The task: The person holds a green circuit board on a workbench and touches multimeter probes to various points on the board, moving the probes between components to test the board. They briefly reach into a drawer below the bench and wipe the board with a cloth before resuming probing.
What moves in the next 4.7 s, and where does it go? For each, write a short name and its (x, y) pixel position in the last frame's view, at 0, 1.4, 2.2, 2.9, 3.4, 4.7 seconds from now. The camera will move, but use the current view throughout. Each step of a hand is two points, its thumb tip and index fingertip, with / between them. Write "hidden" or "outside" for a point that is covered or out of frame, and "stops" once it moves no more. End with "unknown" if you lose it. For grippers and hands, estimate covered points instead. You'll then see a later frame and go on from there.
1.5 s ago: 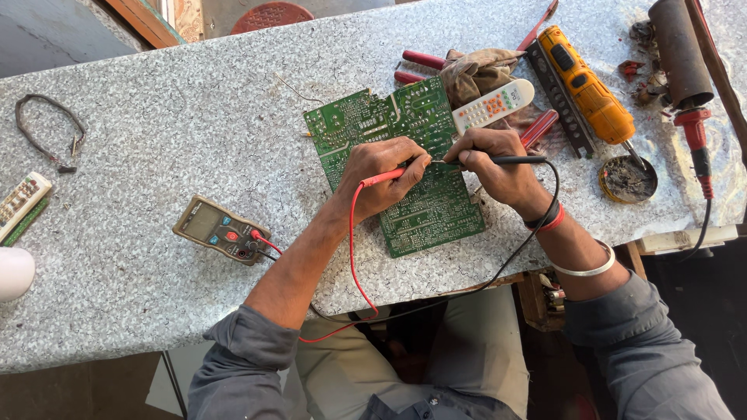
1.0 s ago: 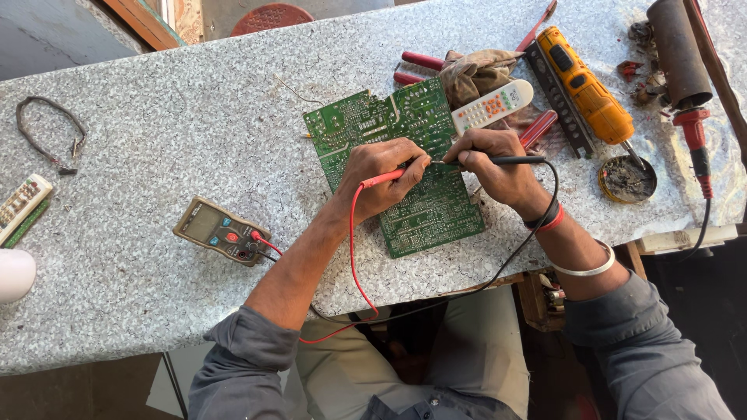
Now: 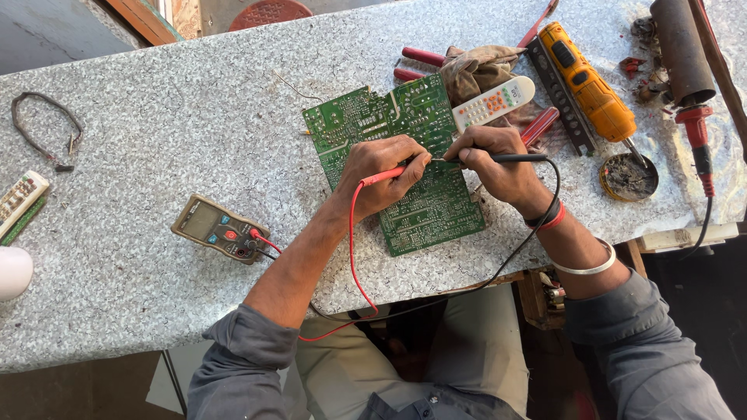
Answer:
left hand: (429, 159)/(423, 162) (428, 160)/(423, 161) (430, 158)/(425, 162) (429, 158)/(424, 161) (430, 154)/(420, 158) (430, 149)/(406, 164)

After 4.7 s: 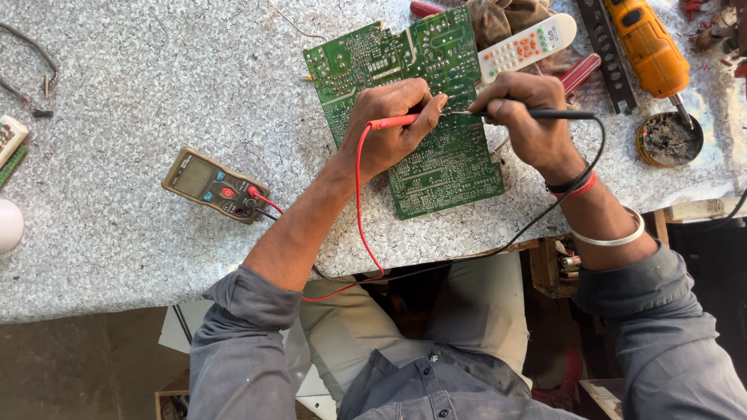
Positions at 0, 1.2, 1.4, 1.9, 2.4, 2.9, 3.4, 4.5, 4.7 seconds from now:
right hand: (500, 100)/(480, 106) (500, 115)/(481, 118) (501, 117)/(482, 121) (499, 114)/(482, 117) stops

